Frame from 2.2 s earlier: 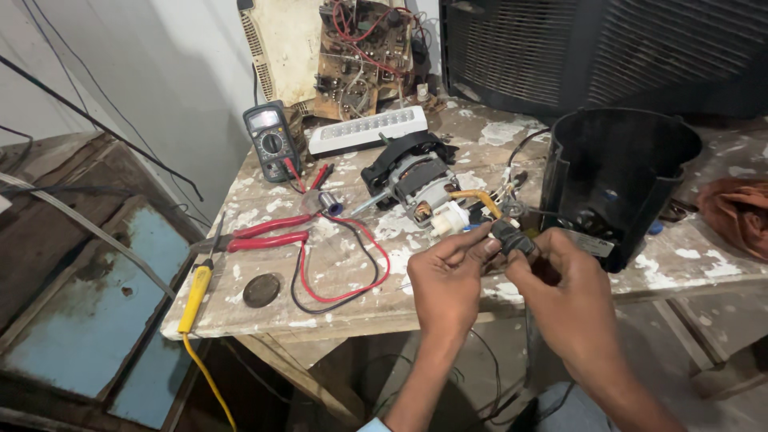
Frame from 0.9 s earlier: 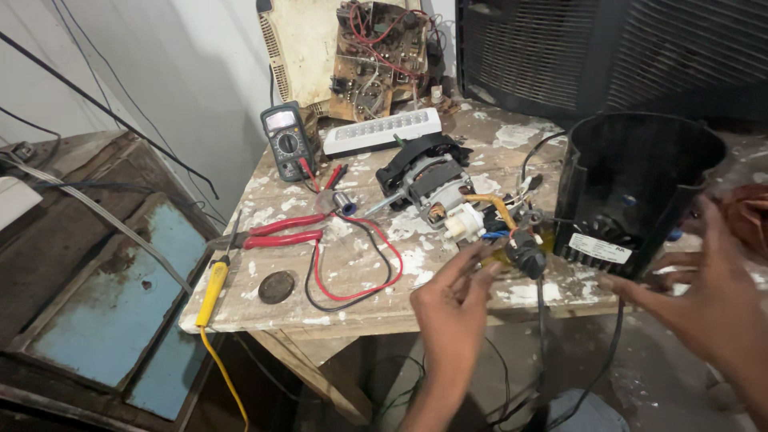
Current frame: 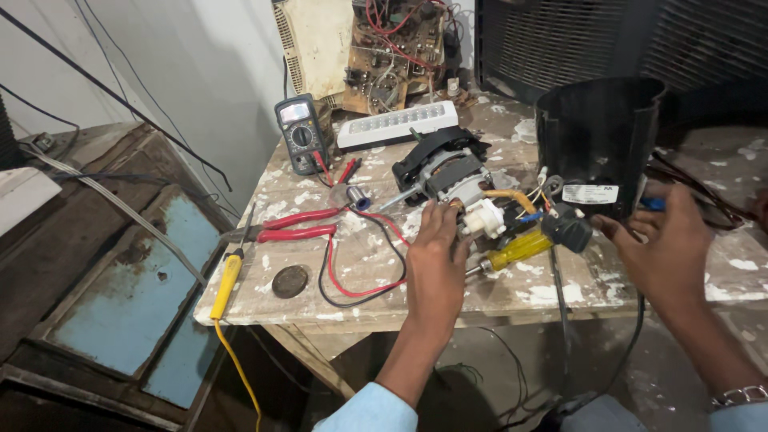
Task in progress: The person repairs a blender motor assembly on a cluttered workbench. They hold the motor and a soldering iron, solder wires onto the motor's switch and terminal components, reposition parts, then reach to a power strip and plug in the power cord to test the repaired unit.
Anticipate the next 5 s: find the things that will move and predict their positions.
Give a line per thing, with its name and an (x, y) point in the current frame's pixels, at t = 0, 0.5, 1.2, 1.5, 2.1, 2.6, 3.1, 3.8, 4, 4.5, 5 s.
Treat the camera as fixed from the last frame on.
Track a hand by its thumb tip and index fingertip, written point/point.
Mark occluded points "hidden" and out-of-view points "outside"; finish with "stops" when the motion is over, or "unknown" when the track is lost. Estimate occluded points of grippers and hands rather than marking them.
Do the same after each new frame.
long black cable with plug: (560, 300) (560, 300) (560, 300) (560, 300) (560, 300) (560, 300) (560, 300) (554, 337) (553, 346) (576, 361) (577, 380)
left hand: (464, 241)/(455, 204) (464, 243)/(450, 208) (412, 284)/(401, 262) (408, 264)/(399, 249) (373, 220)/(366, 202) (329, 252)/(327, 236) (341, 284)/(336, 270) (485, 378)/(454, 365) outside outside outside
right hand: (599, 219)/(646, 193) (602, 228)/(640, 206) (564, 246)/(579, 246) (450, 297)/(446, 287) (379, 221)/(375, 191) (336, 258)/(335, 223) (361, 298)/(355, 265) (532, 401)/(478, 352) outside outside outside/(520, 397)

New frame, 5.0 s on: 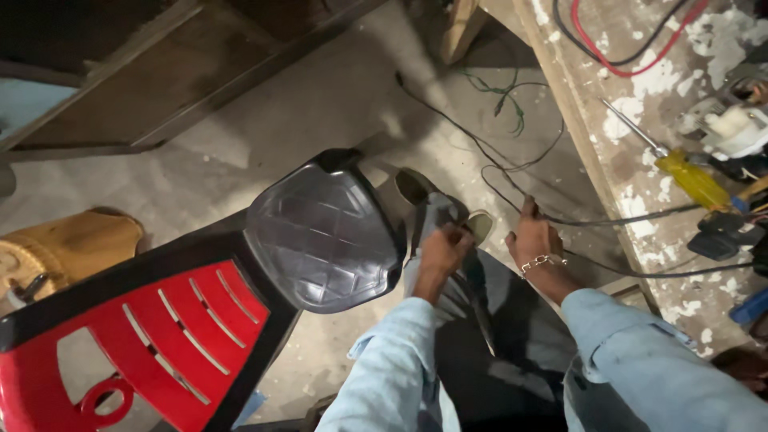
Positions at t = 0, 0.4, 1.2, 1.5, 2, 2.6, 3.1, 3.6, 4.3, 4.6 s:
long black cable with plug: (558, 222) (544, 214) (478, 151) (442, 158) (458, 40) outside (230, 36) outside outside outside
left hand: (471, 236)/(466, 231) (497, 172)/(502, 178) (399, 107)/(399, 96) (388, 122)/(382, 93) (482, 142)/(489, 133) outside outside outside outside outside
right hand: (507, 233)/(529, 192) (499, 224)/(515, 193) (510, 213)/(535, 172) (510, 200)/(504, 182) outside/(321, 6) outside (403, 45)/(376, 32) unknown

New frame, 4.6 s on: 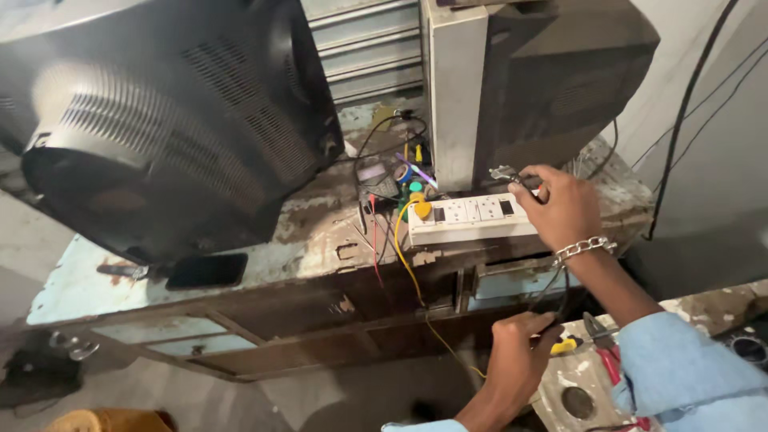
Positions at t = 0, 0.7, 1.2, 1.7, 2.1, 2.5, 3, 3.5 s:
long black cable with plug: (554, 276) (508, 261) (504, 269) (487, 262) (485, 264) (486, 271) stops
left hand: (561, 330)/(555, 317) (418, 213)/(421, 209) (422, 194)/(426, 186) (434, 186)/(441, 178) (444, 191)/(447, 181) (447, 201)/(459, 187) (458, 205)/(462, 192) (456, 205)/(462, 192)
right hand: (510, 191)/(524, 178) (470, 211)/(481, 206) (472, 210)/(482, 202) (467, 206)/(478, 196) (470, 202)/(473, 192) (475, 203)/(477, 192) (470, 204)/(476, 194) (468, 204)/(475, 194)

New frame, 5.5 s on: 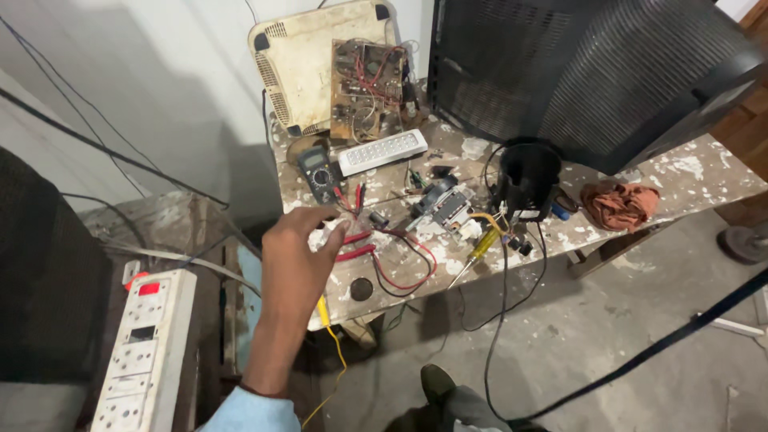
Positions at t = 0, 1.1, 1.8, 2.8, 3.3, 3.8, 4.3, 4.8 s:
long black cable with plug: (624, 366) (340, 305) (486, 373) (460, 261) (537, 356) (537, 371) (515, 336) hidden
black blender power cord: (539, 276) (539, 276) (526, 286) (558, 279) (547, 281) (545, 279) stops
left hand: (343, 228)/(332, 210) (255, 209)/(283, 217) (432, 299)/(427, 307) (486, 189)/(490, 168) (481, 370)/(474, 337) outside (507, 362)/(495, 374) (491, 315)/(487, 308)
right hand: (639, 3)/outside (474, 320)/(465, 320) (526, 270)/(538, 261) (555, 250)/(553, 256) (549, 256)/(549, 260) (550, 260)/(547, 261) (549, 255)/(546, 256) (549, 249)/(547, 250)

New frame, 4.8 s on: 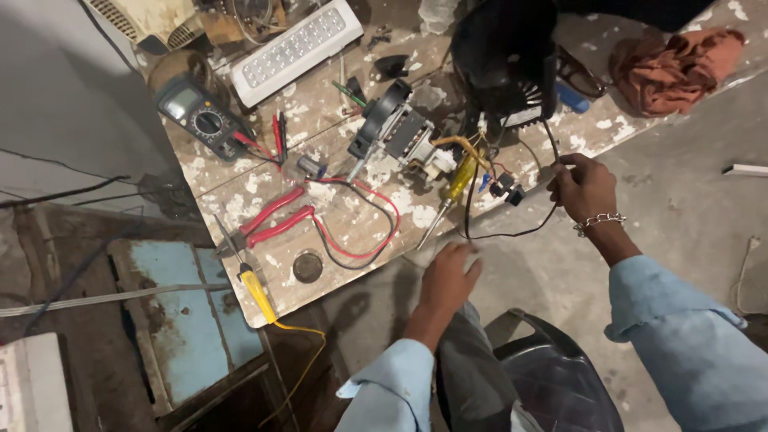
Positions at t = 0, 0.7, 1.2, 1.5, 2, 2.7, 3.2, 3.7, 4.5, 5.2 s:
black plastic blender housing: (506, 62) (486, 56) (479, 60) (489, 83) (489, 83) (489, 83) (489, 83) (489, 83) (489, 83) hidden
black blender power cord: (552, 212) (584, 190) (612, 214) (636, 221) outside hidden outside hidden hidden (17, 363)
left hand: (479, 264)/(475, 252) (575, 223)/(577, 222) (588, 166)/(594, 179) (561, 151)/(570, 162) (543, 166)/(548, 178) unknown
right hand: (556, 164)/(554, 162) (567, 131)/(561, 141) (605, 233)/(588, 246) (647, 240)/(646, 230) outside (676, 223)/(713, 175) outside unknown

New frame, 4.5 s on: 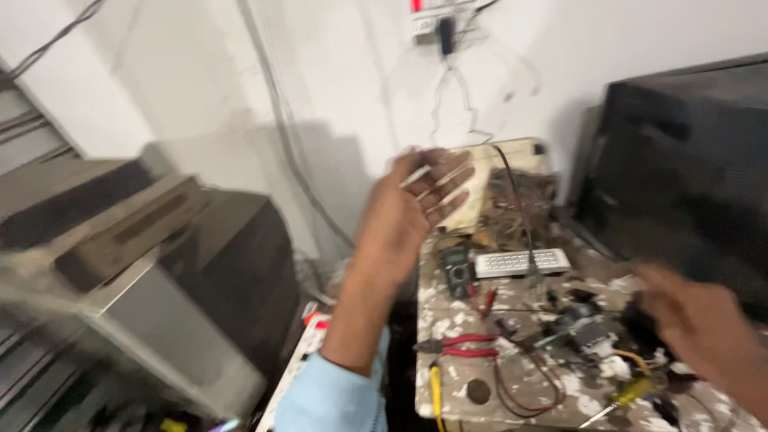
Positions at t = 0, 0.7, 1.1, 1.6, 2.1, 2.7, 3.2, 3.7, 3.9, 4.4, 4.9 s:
black blender power cord: (504, 168) (470, 299) (386, 316) (363, 378) (331, 429) (365, 389) (351, 389) (345, 398) (344, 408) (348, 416) (334, 408)
left hand: (414, 166)/(438, 161) (373, 266)/(387, 266) (299, 314)/(309, 301) (322, 361)/(333, 343) (311, 414)/(319, 409) outside outside outside (263, 424)/(254, 415) (270, 418)/(262, 409) (279, 407)/(268, 401)
right hand: (646, 296)/(634, 274) (553, 318)/(549, 320) (536, 357)/(531, 353) (309, 347)/(296, 326) (224, 413)/(226, 399) (300, 388)/(302, 378) (282, 394)/(280, 388) (281, 396)/(273, 392) (280, 397)/(266, 392) (283, 391)/(266, 388) (282, 368)/(286, 366)

